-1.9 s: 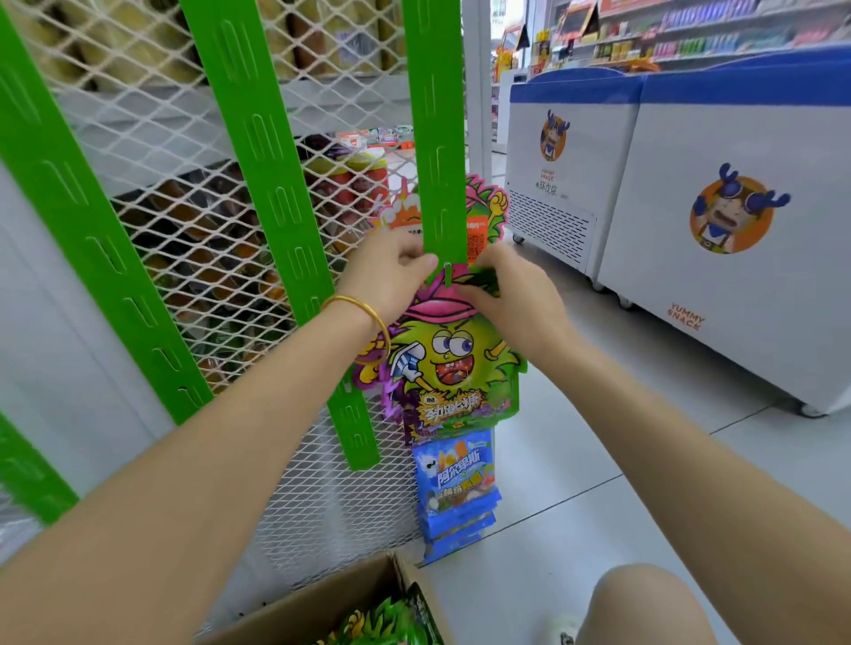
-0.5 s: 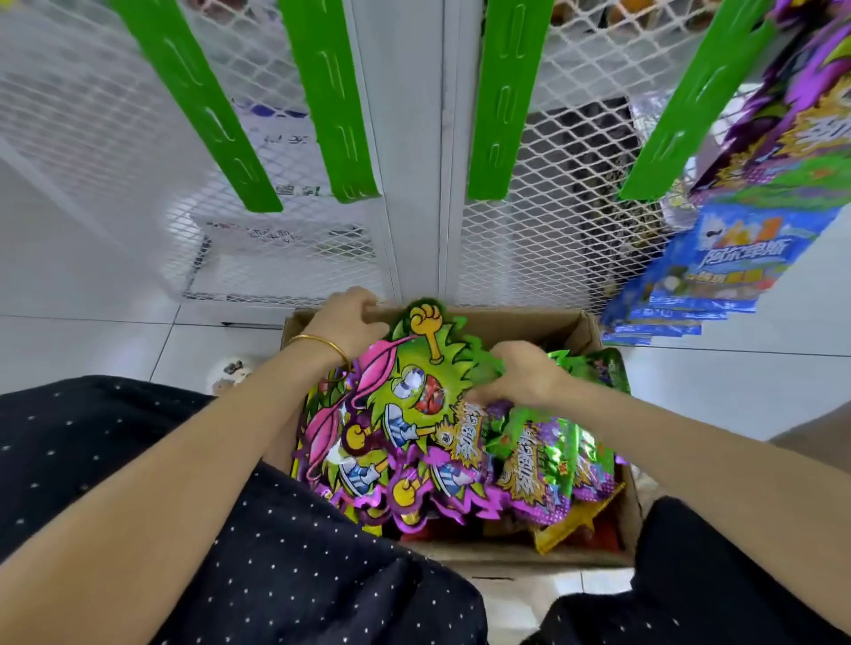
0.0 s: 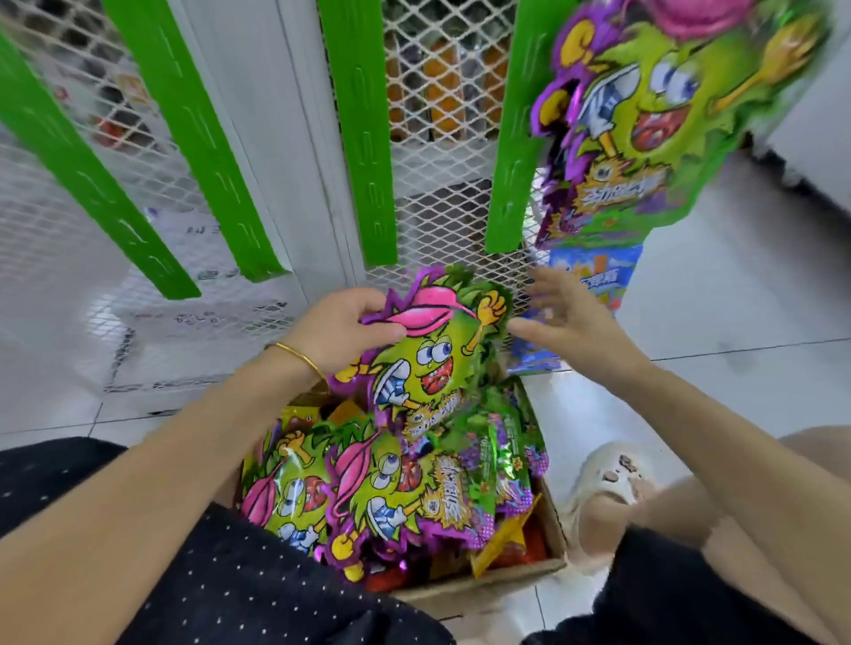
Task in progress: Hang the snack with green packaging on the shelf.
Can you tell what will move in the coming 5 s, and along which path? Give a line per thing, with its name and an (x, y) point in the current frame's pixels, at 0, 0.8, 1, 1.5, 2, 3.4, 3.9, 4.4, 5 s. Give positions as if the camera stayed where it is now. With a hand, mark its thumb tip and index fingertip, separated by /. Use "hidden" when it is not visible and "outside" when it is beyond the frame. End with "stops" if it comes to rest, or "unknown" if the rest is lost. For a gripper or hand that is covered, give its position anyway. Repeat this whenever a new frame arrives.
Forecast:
green and purple cartoon snack bag: (428, 366) (694, 111) (702, 46) (724, 37) (680, 78) (640, 173) stops
green and purple cartoon snack bag: (399, 489) hidden hidden hidden hidden (414, 464) (471, 364) (775, 22) outside
left hand: (406, 330)/(399, 330) outside outside outside outside (368, 402)/(365, 393) (477, 297)/(457, 304) outside outside
right hand: (504, 323)/(523, 273) outside outside outside outside (415, 406)/(401, 351) (502, 302)/(496, 283) outside outside

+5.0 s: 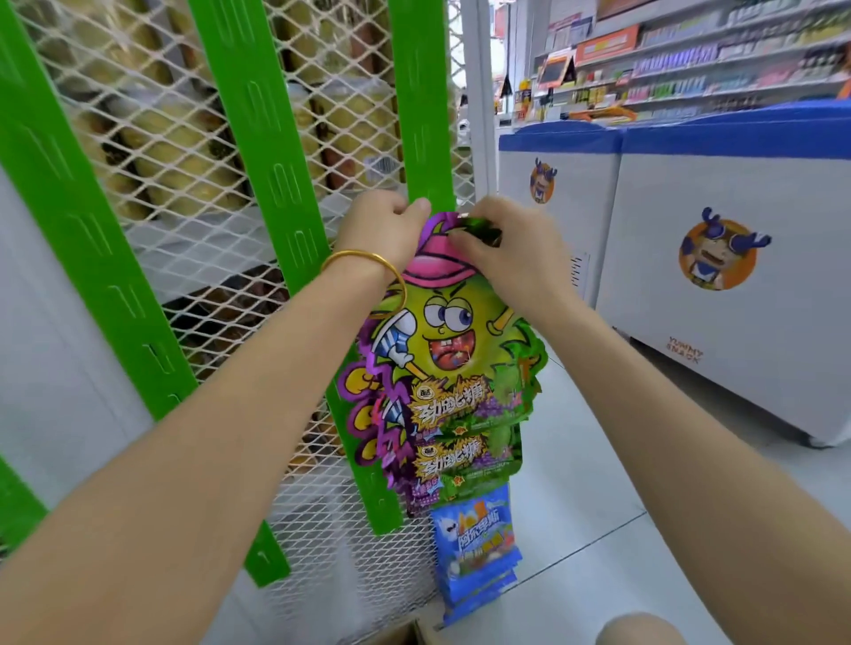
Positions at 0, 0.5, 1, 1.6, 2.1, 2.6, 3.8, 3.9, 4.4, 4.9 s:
green and purple cartoon snack bag: (449, 335) (454, 357) (446, 356) stops
green and purple cartoon snack bag: outside outside outside outside outside outside outside outside (419, 505) (451, 301)
left hand: (425, 198)/(403, 229) (422, 267)/(416, 233) (398, 306)/(391, 254) (341, 584)/(347, 533) (407, 494)/(389, 425) (349, 569)/(352, 498) outside outside (395, 358)/(396, 357) (421, 148)/(422, 176)
right hand: (447, 226)/(459, 228) (450, 270)/(478, 252) (472, 297)/(508, 245) (432, 547)/(438, 518) (491, 486)/(518, 432) (465, 548)/(469, 491) outside outside (427, 405)/(431, 402) (449, 179)/(449, 173)

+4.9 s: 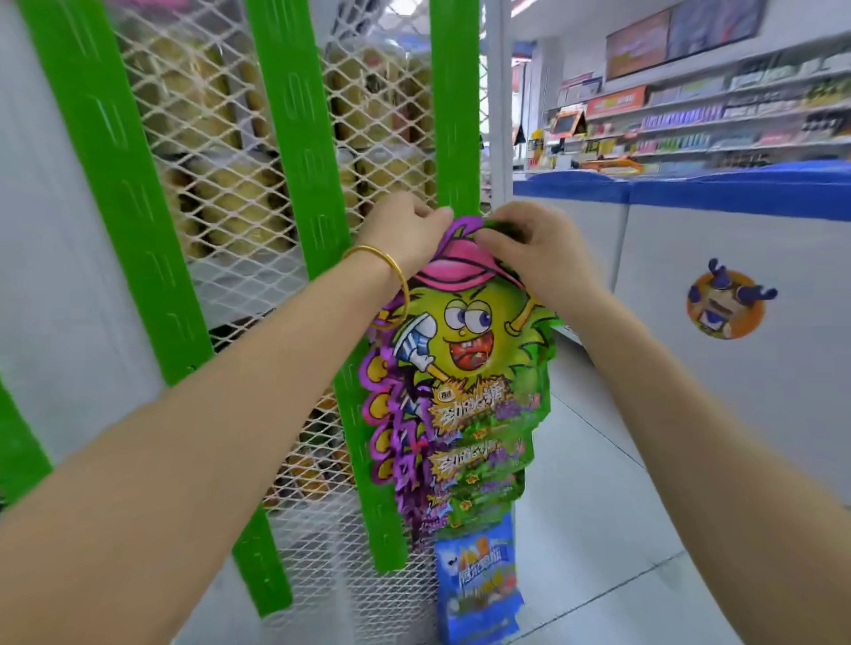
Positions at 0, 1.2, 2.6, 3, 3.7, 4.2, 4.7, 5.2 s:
green and purple cartoon snack bag: (468, 339) (471, 353) (443, 452) stops
green and purple cartoon snack bag: hidden hidden hidden hidden outside outside (428, 542) (473, 319)
left hand: (449, 205)/(448, 228) (428, 267)/(433, 235) outside outside outside outside (426, 475)/(409, 447) (433, 170)/(423, 159)
right hand: (472, 232)/(473, 227) (469, 247)/(476, 242) outside outside outside outside/(406, 601) (420, 437)/(427, 419) (477, 216)/(478, 210)

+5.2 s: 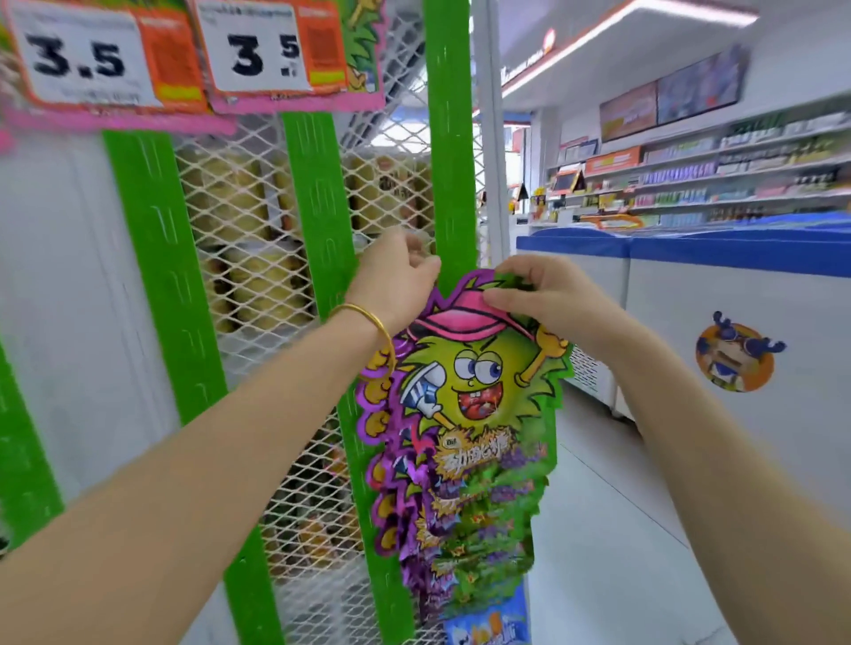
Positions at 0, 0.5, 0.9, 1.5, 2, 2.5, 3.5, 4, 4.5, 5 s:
green and purple cartoon snack bag: (476, 386) (481, 348) (480, 369) (490, 446) stops
green and purple cartoon snack bag: outside outside outside outside outside outside outside (475, 472) (479, 302) (482, 313)
left hand: (437, 253)/(428, 241) (453, 224)/(454, 247) (450, 229)/(449, 256) (399, 393)/(408, 358) outside outside outside (450, 257)/(442, 248) (452, 168)/(445, 193) (454, 171)/(443, 201)
right hand: (477, 293)/(478, 287) (476, 239)/(480, 238) (475, 264)/(480, 261) (461, 363)/(477, 342) outside outside outside (487, 352)/(481, 343) (488, 189)/(489, 195) (479, 202)/(485, 205)

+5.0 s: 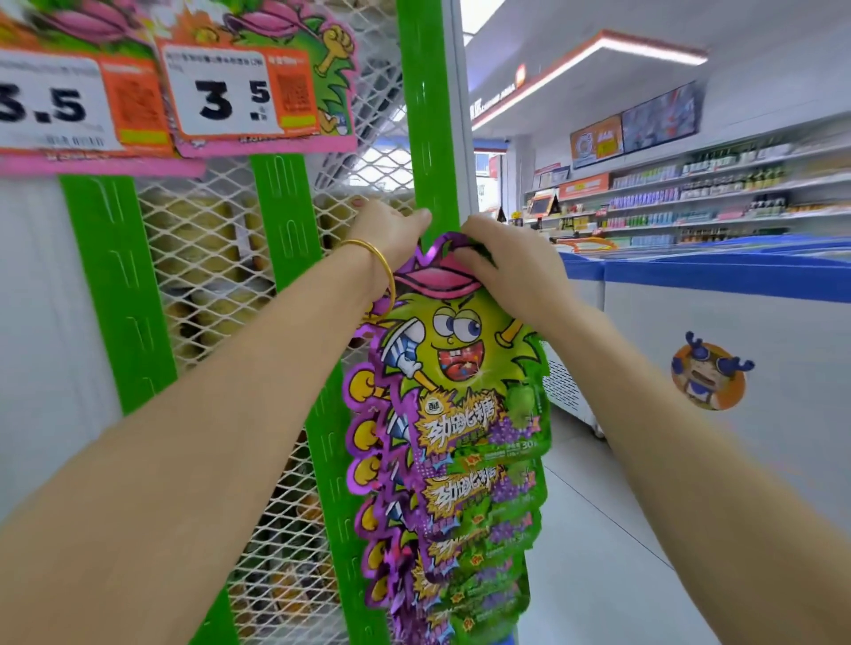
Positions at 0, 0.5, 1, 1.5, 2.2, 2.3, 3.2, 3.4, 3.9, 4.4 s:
green and purple cartoon snack bag: (459, 352) (464, 373) (439, 373) stops
green and purple cartoon snack bag: outside outside outside outside outside outside outside outside (428, 496) (450, 302)
left hand: (428, 210)/(417, 239) (408, 268)/(415, 243) (388, 280)/(402, 255) (352, 326)/(363, 287) outside outside outside outside (389, 273)/(385, 262) (419, 162)/(413, 179)
right hand: (453, 240)/(459, 242) (446, 259)/(468, 253) (437, 269)/(455, 260) (458, 316)/(471, 289) outside outside outside outside (435, 362)/(442, 359) (451, 184)/(456, 182)

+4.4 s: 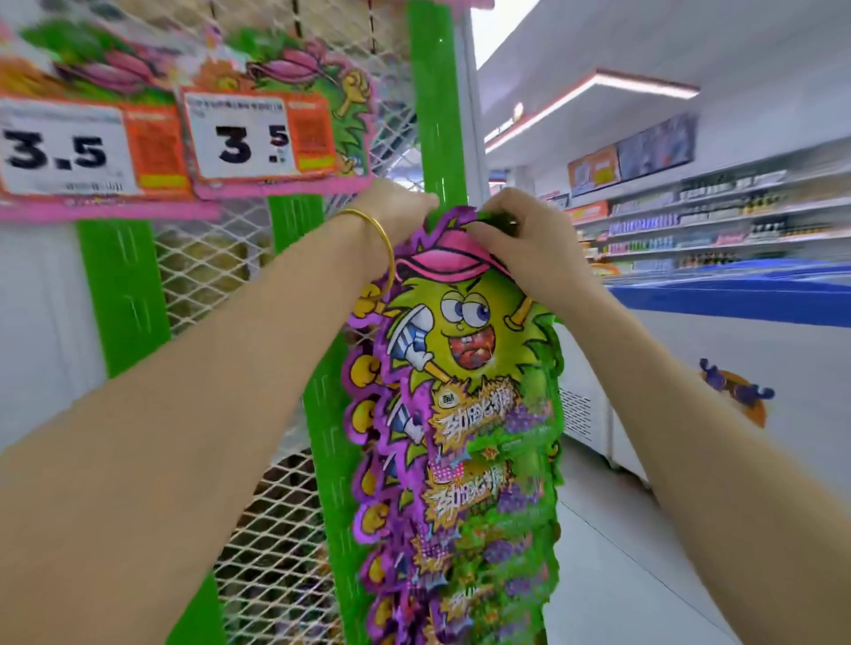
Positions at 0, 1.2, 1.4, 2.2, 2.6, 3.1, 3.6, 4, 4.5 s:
green and purple cartoon snack bag: (468, 339) (459, 367) (456, 366) stops
left hand: (434, 199)/(429, 216) (407, 253)/(424, 246) (401, 257)/(416, 236) (381, 507)/(356, 465) (405, 589)/(402, 535) outside/(398, 602) outside/(390, 582) outside outside
right hand: (467, 221)/(472, 218) (451, 246)/(462, 241) (452, 250)/(465, 242) (551, 477)/(543, 448) (556, 535)/(525, 471) (523, 605)/(516, 565) outside/(510, 606) outside outside

